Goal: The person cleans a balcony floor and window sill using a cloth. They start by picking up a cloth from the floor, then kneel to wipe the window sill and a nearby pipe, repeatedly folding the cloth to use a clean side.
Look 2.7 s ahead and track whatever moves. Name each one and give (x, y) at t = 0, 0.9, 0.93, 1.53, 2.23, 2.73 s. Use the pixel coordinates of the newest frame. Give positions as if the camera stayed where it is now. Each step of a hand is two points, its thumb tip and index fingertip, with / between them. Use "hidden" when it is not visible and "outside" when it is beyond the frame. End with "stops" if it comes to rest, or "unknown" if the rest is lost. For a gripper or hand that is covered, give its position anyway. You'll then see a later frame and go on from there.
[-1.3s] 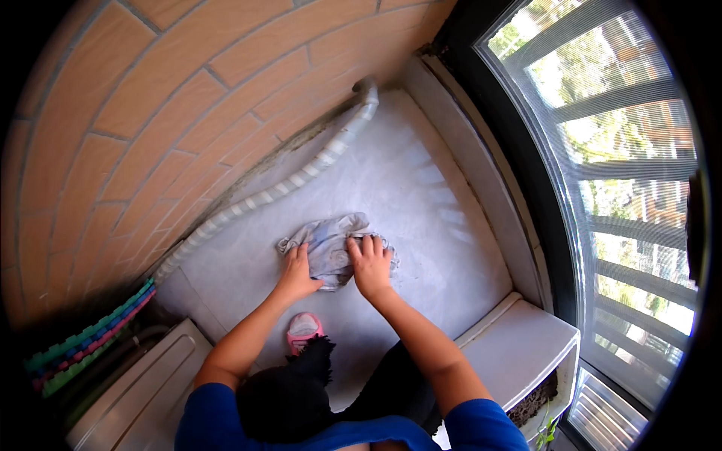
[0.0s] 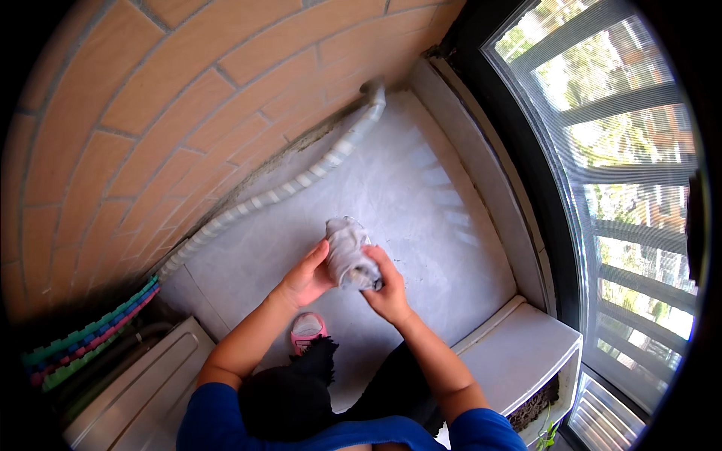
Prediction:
gray cleaning cloth: (351, 255) (415, 142) (411, 138) (405, 124) (400, 133) (378, 132)
left hand: (329, 245)/(347, 236) (299, 267)/(274, 220) (298, 268)/(273, 220) unknown
right hand: (361, 279)/(369, 248) (419, 150)/(417, 125) (415, 149)/(414, 124) (396, 136)/(388, 113) (409, 145)/(397, 125) (365, 151)/(359, 121)

